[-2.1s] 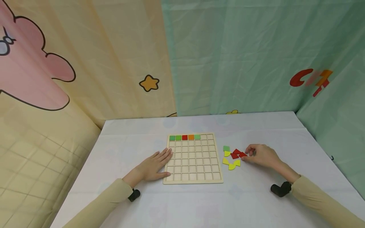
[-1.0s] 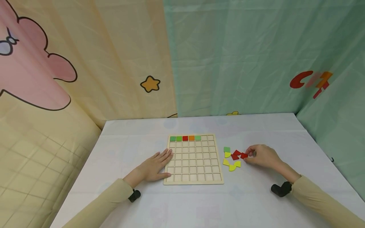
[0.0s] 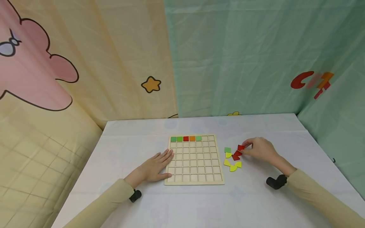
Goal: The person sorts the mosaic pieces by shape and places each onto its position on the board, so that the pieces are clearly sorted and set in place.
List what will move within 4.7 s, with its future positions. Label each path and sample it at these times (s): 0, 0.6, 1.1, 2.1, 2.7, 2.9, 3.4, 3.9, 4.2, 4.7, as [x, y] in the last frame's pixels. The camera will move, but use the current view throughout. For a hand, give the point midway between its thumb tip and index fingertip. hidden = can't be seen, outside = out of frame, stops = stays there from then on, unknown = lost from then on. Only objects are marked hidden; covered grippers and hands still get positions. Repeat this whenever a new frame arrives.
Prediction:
red square mosaic tile: [241, 148] [232, 144] [223, 141] [211, 137] [206, 137] stops
right hand: [242, 150] [232, 146] [223, 143] [211, 138] [206, 138] [205, 138] [205, 138] [204, 138] [205, 138] [210, 137]

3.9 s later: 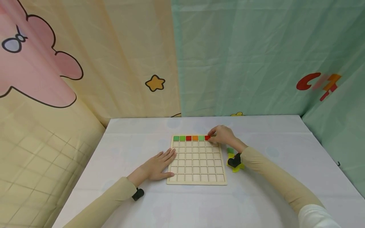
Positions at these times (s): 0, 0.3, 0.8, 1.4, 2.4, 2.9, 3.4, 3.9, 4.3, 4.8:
right hand: [207, 138] [208, 138] [213, 137] [226, 139] [236, 150] [235, 152] stops

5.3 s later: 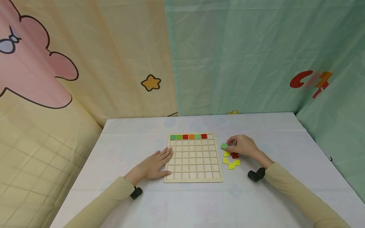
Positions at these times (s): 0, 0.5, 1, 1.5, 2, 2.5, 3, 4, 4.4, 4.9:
light green square mosaic tile: [224, 146] [222, 144] [219, 141] [215, 138] [212, 136] stops
right hand: [226, 148] [224, 146] [221, 143] [217, 139] [213, 137] [212, 136] [211, 136] [216, 136] [221, 138] [227, 144]

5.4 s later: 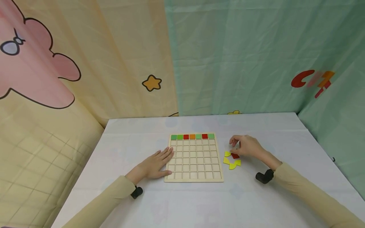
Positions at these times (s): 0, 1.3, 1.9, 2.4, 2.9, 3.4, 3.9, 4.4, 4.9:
yellow quarter-circle mosaic tile: [228, 154] [228, 154] [227, 154] [227, 155] [228, 155] [225, 153] [217, 149] [206, 148] [195, 149]
right hand: [230, 149] [226, 154] [228, 156] [229, 157] [230, 157] [227, 155] [219, 152] [208, 151] [197, 151]

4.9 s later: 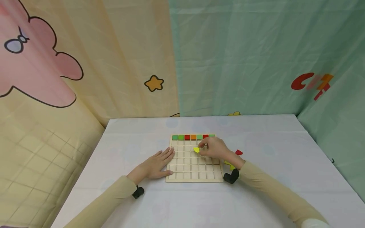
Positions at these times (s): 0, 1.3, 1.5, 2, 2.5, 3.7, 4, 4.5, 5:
yellow quarter-circle mosaic tile: [197, 149] [179, 145] [177, 144] stops
right hand: [198, 151] [180, 147] [178, 145] [176, 143] [175, 143] [174, 143] [174, 143] [175, 143] [181, 141]

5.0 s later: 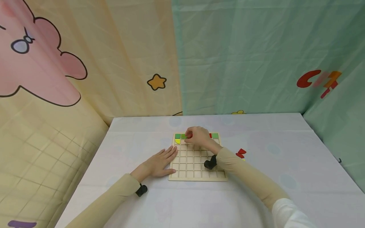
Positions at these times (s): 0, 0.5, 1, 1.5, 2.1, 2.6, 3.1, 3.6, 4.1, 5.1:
right hand: [184, 139] [196, 136] [210, 135] [221, 138] [232, 144] [240, 146] [245, 149] [244, 151] stops

